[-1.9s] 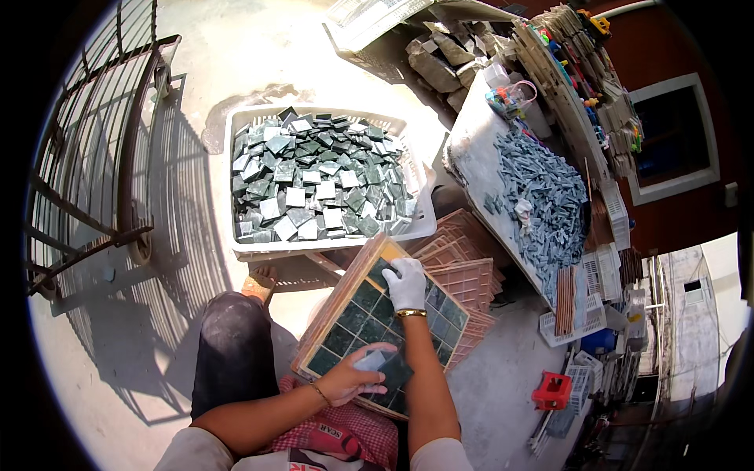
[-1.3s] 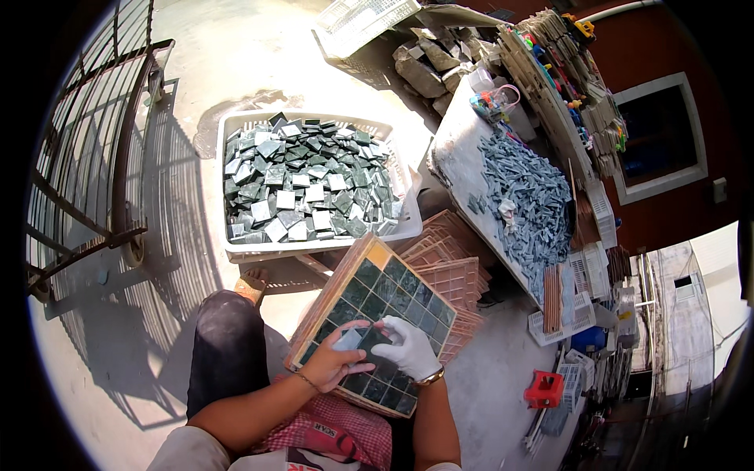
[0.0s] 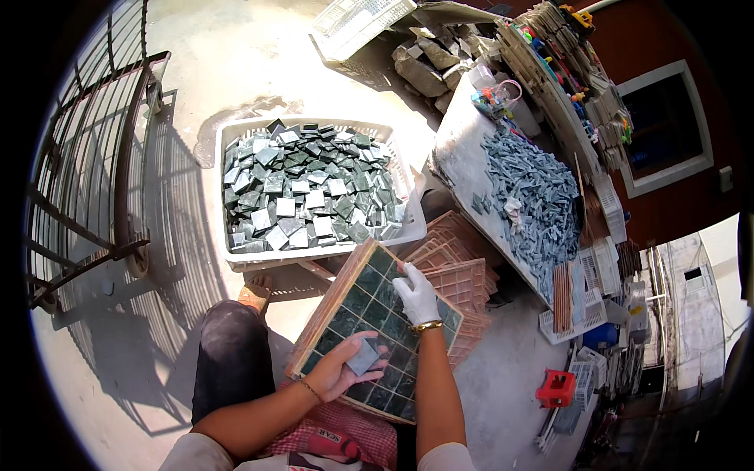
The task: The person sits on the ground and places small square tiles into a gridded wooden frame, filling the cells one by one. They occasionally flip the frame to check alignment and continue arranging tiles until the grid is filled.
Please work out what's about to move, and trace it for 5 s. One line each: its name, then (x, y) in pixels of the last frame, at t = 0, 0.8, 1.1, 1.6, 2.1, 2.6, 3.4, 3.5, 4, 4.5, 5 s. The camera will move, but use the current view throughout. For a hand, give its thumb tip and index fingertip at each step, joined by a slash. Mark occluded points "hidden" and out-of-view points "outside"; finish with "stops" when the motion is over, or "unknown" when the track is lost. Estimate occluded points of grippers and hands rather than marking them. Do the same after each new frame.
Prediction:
gray-green square tile: (362, 357) (340, 384) (322, 390) (329, 392) (333, 388) (331, 384) (325, 385) (320, 386) (287, 279) hidden hidden
green marbled square tile: hidden (362, 393) (384, 382) (370, 389) (356, 391) (357, 389) (337, 388) (330, 391) (292, 282) hidden hidden
left hand: (360, 341)/(376, 336) (338, 371)/(351, 372) (316, 377)/(328, 373) (323, 382)/(333, 374) (329, 392)/(334, 371) (325, 384)/(330, 365) (323, 390)/(336, 370) (319, 389)/(331, 370) (276, 271)/(288, 263) (293, 223)/(283, 218) (272, 233)/(278, 250)
right hand: (395, 284)/(399, 270) (358, 407)/(369, 388) (383, 389)/(374, 373) (374, 396)/(364, 378) (368, 390)/(359, 376) (361, 395)/(354, 377) (330, 395)/(340, 374) (318, 399)/(332, 376) (367, 358)/(378, 351) (385, 356)/(385, 352) (377, 335)/(412, 322)

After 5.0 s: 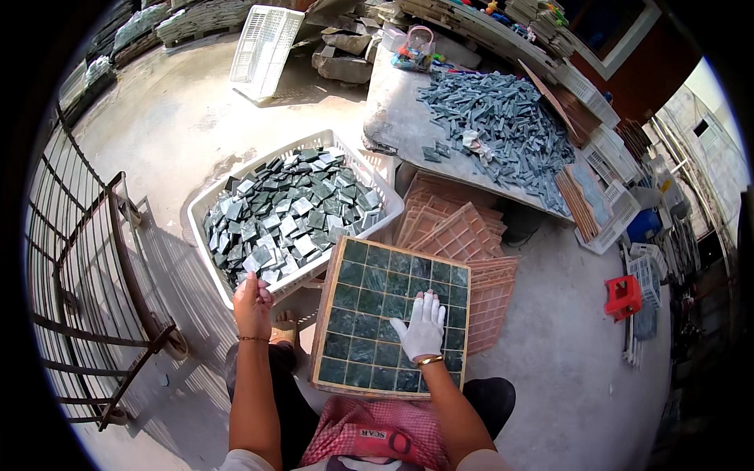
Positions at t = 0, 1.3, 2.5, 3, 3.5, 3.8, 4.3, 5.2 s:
left hand: (250, 272)/(262, 284) (258, 260)/(265, 261) (269, 260)/(276, 259) (269, 261)/(275, 260) (272, 275)/(277, 277) (361, 333)/(356, 305) (438, 372)/(426, 329) (314, 336)/(311, 340)
right hand: (392, 321)/(420, 295) (295, 314)/(309, 278) (364, 262)/(385, 239) (308, 382)/(307, 342) (417, 372)/(443, 347) (469, 366)/(469, 366) (470, 352)/(467, 344) (471, 354)/(468, 354)

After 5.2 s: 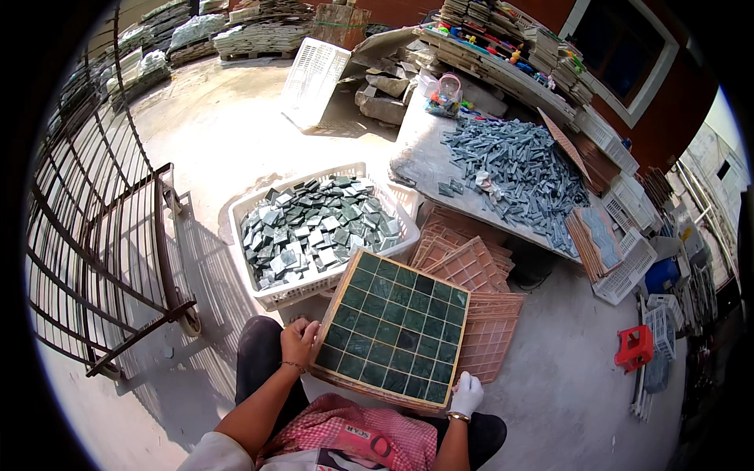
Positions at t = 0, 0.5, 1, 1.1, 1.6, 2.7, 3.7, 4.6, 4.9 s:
yellow gridded tile frame: (392, 327) (397, 326) (386, 329) (379, 330) (371, 334) (394, 326) hidden hidden hidden
orange backing tray: (485, 344) (485, 344) (485, 344) (485, 344) (489, 335) (524, 381) (394, 352) (411, 324) (416, 328)
left hand: (319, 329)/(316, 334) (326, 342)/(320, 327) (307, 323)/(304, 330) (301, 325)/(298, 333) (295, 328)/(292, 338) (315, 324)/(314, 333) (325, 347)/(314, 350) (323, 326)/(317, 322) (316, 321)/(312, 318)
right hand: (463, 375)/(460, 376) (453, 370)/(454, 373) (466, 337)/(464, 341) (458, 332)/(457, 337) (469, 318)/(483, 334) (514, 383)/(511, 381) (477, 366)/(474, 360) (449, 342)/(460, 356) (446, 351)/(453, 361)

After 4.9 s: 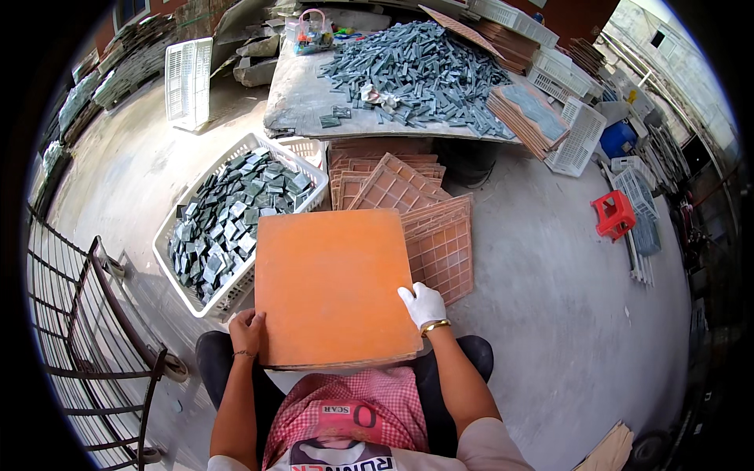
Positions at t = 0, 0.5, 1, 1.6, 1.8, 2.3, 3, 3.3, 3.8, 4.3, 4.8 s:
yellow gridded tile frame: hidden hidden hidden hidden (272, 141) (331, 301) (334, 287) (333, 287) (333, 288) (334, 286) (324, 293)
orange backing tray: (335, 287) (335, 288) (338, 287) (328, 251) (307, 201) hidden hidden hidden hidden hidden hidden
left hand: (260, 313)/(258, 311) (261, 311)/(256, 315) (260, 297)/(266, 299) (257, 289)/(261, 276) (224, 263)/(231, 245) (258, 284)/(267, 264) (254, 274)/(250, 253) (266, 307)/(255, 287) (270, 311)/(256, 289) (274, 311)/(260, 288) (273, 309)/(267, 291)
right hand: (400, 289)/(415, 296) (397, 300)/(412, 306) (403, 285)/(400, 291) (413, 271)/(409, 264) (420, 249)/(422, 235) (406, 266)/(405, 260) (428, 251)/(430, 238) (414, 269)/(418, 254) (391, 287)/(409, 264) (416, 255)/(434, 235) (366, 224)/(376, 218)

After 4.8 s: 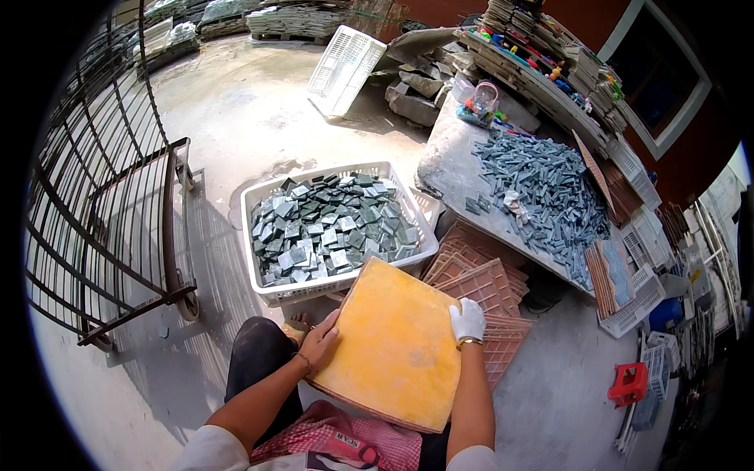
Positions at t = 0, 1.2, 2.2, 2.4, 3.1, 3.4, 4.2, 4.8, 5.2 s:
yellow gridded tile frame: (386, 344) (409, 349) (455, 282) (474, 273) (484, 240) (482, 236) (474, 237) (463, 291) (470, 321)
orange backing tray: hidden (372, 409) (399, 355) stops
left hand: (337, 332)/(337, 313) (312, 335)/(321, 317) (353, 247)/(358, 220) (436, 258)/(451, 223) (480, 211)/(469, 202) (483, 209)/(472, 199) (480, 210)/(471, 200) (454, 269)/(451, 266) (390, 378)/(413, 371)
right hand: (451, 307)/(461, 306) (452, 403)/(457, 396) (532, 327)/(536, 314) (546, 303)/(551, 286) (426, 292)/(432, 282) (425, 290)/(430, 281) (418, 300)/(421, 300) (526, 337)/(474, 317) (507, 373)/(505, 347)

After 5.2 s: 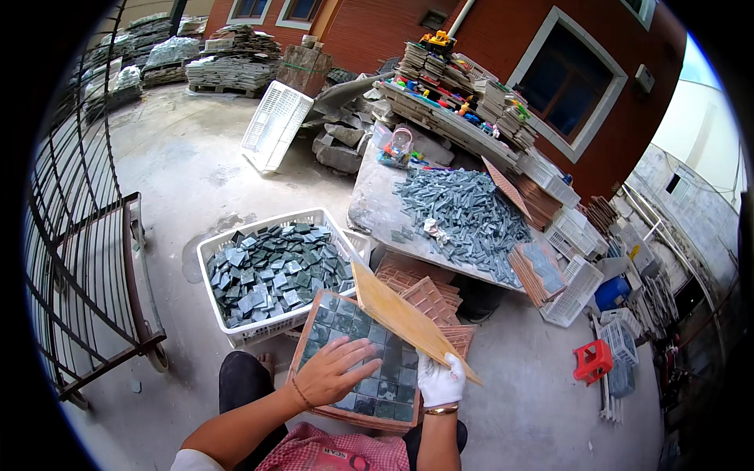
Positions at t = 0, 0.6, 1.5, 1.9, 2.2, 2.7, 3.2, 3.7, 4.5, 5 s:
yellow gridded tile frame: (406, 320) (467, 402) (454, 404) stops
left hand: (354, 373)/(371, 361) (286, 402)/(290, 390) (305, 392)/(308, 372) (325, 365)/(320, 339) (327, 368)/(323, 342) (285, 335)/(288, 329) (267, 321)/(279, 320) (258, 312)/(276, 311) (261, 314)/(277, 315) (270, 316)/(284, 318)
right hand: (449, 356)/(443, 338) (480, 401)/(471, 401) (446, 381)/(444, 375) (367, 356)/(379, 333) (347, 400)/(358, 366) (309, 393)/(320, 357) (316, 349)/(325, 318) (317, 378)/(313, 340) (347, 334)/(358, 305) (330, 360)/(341, 326)

